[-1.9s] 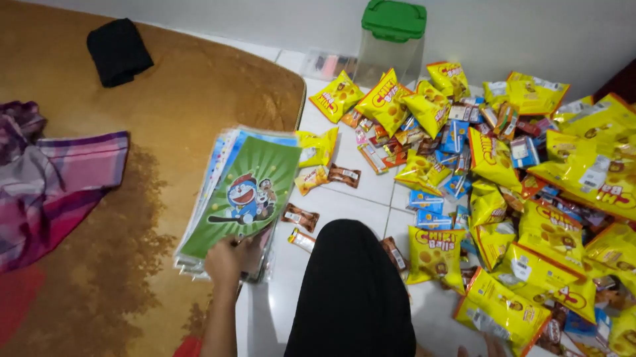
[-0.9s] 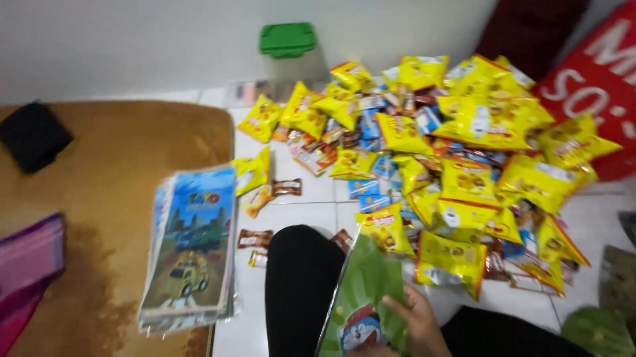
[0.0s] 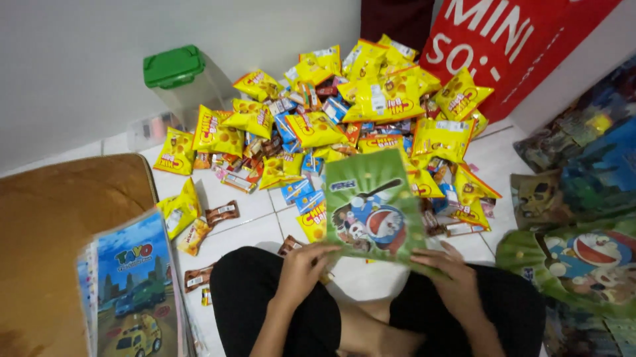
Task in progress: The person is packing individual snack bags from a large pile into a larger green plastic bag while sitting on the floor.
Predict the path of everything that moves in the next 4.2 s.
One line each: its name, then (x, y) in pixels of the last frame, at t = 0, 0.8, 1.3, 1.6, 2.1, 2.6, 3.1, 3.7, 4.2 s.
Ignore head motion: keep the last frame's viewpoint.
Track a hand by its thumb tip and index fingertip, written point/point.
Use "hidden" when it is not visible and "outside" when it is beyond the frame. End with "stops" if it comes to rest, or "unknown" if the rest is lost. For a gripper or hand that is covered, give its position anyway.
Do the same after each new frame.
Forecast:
green Doraemon plastic bag: (372, 210) (360, 226) (357, 239) (348, 232) (351, 229) (346, 228) (343, 231) (349, 230) (349, 232)
small blue snack pack: hidden hidden (447, 198) (447, 198) (449, 196) (358, 256) (354, 280) (372, 283) (372, 283)
orange and white wafer bar: (463, 229) (463, 229) (463, 229) (463, 229) (463, 229) (463, 229) (463, 229) (455, 233) (434, 239)
left hand: (326, 256)/(338, 245) (363, 258)/(355, 258) (334, 274)/(350, 265) (329, 262)/(340, 259) (333, 266)/(346, 256) (340, 280)/(344, 251) (337, 278)/(347, 257) (327, 273)/(348, 267) (333, 271)/(343, 276)
right hand: (421, 266)/(411, 262) (387, 279)/(393, 266) (377, 284)/(374, 278) (386, 259)/(381, 254) (443, 208)/(458, 205) (372, 270)/(377, 245) (369, 282)/(363, 268) (466, 243)/(463, 226) (432, 244)/(440, 231)

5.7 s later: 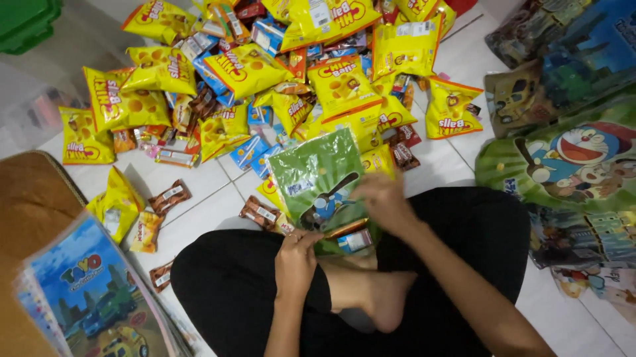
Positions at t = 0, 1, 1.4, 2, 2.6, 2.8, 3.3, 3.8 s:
brown chocolate snack pack: (404, 157) (349, 215) (347, 222) (342, 220) (342, 220) (342, 220) hidden hidden
red snack bar: (408, 136) (408, 136) (408, 136) (407, 132) (418, 174) (366, 215) (342, 229) (346, 228)
right hand: (371, 196)/(356, 198) (352, 221)/(359, 206) (350, 225)/(353, 223) (403, 133)/(415, 124) (416, 183)/(417, 180) (360, 223)/(368, 213) (348, 215)/(352, 219) (365, 221)/(361, 216)

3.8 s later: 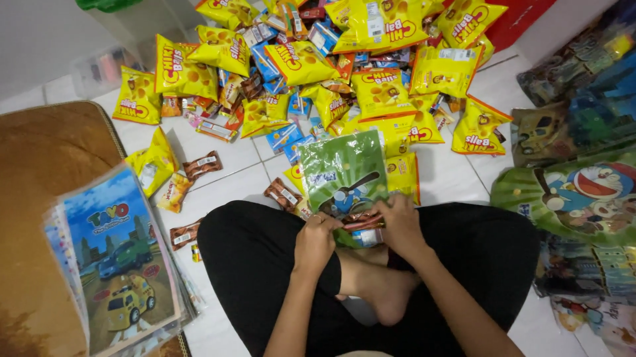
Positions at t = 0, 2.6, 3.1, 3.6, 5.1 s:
green Doraemon plastic bag: (346, 183) hidden (361, 169) (349, 177) (345, 174)
brown Good Time cookie pack: hidden (344, 231) (365, 217) (367, 213) hidden
yellow Chiki Balls bag: (401, 178) (401, 178) (401, 178) (401, 178) (382, 207)
right hand: (381, 219)/(379, 214) (473, 149)/(473, 151) (381, 208)/(379, 204) (405, 175)/(416, 156) (404, 207)/(395, 185)

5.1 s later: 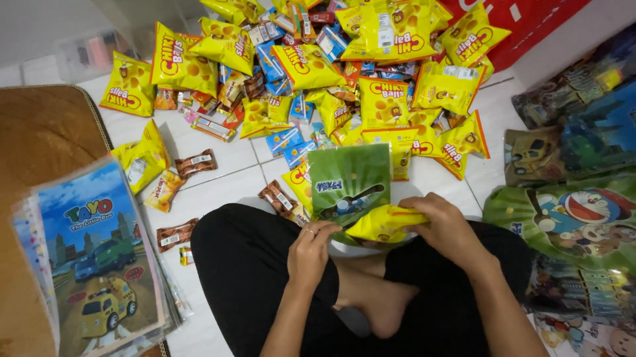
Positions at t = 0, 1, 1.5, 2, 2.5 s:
green Doraemon plastic bag: (350, 188) (351, 194) (395, 228) (460, 247) (460, 215)
left hand: (323, 231)/(340, 230) (323, 232)/(340, 230) (321, 218)/(318, 206) (377, 209)/(365, 195) (411, 201)/(403, 201)
right hand: (407, 226)/(399, 203) (403, 227)/(406, 228) (464, 218)/(465, 222) (557, 219)/(558, 222) (527, 214)/(528, 213)

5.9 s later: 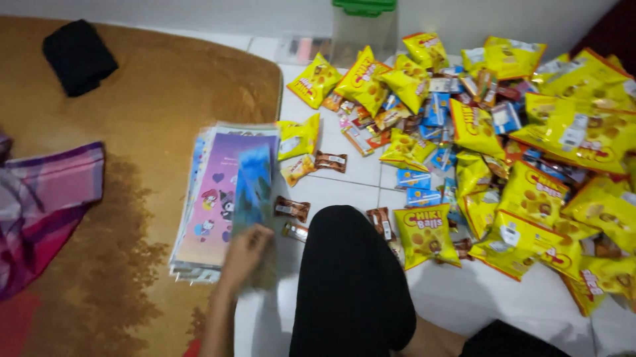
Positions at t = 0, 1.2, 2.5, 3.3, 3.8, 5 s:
blue Tayo plastic bag: (253, 213) (617, 356) (504, 313) (493, 308) (485, 283) (505, 310)
small blue snack pack: (413, 179) (413, 179) (413, 179) (413, 179) (417, 183) (459, 323)
left hand: (272, 232)/(276, 242) (484, 279)/(488, 282) (458, 314)/(454, 309) (443, 294)/(447, 286) (402, 191)/(407, 173) (454, 311)/(449, 307)
right hand: (599, 327)/(614, 327) (627, 355)/(603, 332) (464, 332)/(473, 322) (481, 331)/(467, 306) (481, 322)/(471, 296) (497, 351)/(504, 309)

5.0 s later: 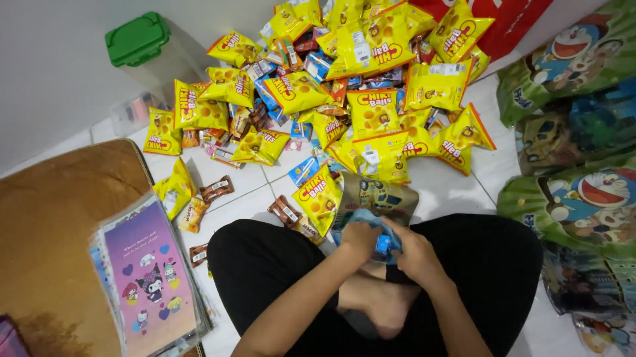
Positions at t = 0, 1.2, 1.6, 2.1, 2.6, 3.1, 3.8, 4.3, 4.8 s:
small blue snack pack: (384, 244) (367, 241) (367, 241) (367, 241) (367, 241) (367, 241) (367, 241) (367, 241) hidden
brown chocolate snack pack: (285, 211) (294, 216) (330, 210) (371, 225) (368, 227) (368, 227) (368, 227) (368, 227) hidden
yellow and white wafer bar: (212, 271) (212, 271) (212, 271) (212, 271) (212, 271) (212, 271) (226, 269) (235, 227) (379, 237)
left hand: (373, 238)/(371, 237) (287, 208)/(279, 196) (336, 218)/(324, 209) (369, 225)/(368, 226) (305, 235)/(304, 221) (308, 218)/(305, 208) (234, 271)/(225, 260) (240, 236)/(242, 235) (368, 237)/(366, 240)
right hand: (395, 251)/(382, 216) (401, 232)/(393, 230) (399, 232)/(390, 226) (404, 239)/(394, 221) (406, 239)/(400, 239) (397, 254)/(407, 227) (405, 246)/(416, 229) (401, 249)/(402, 240) (403, 249)/(401, 247)

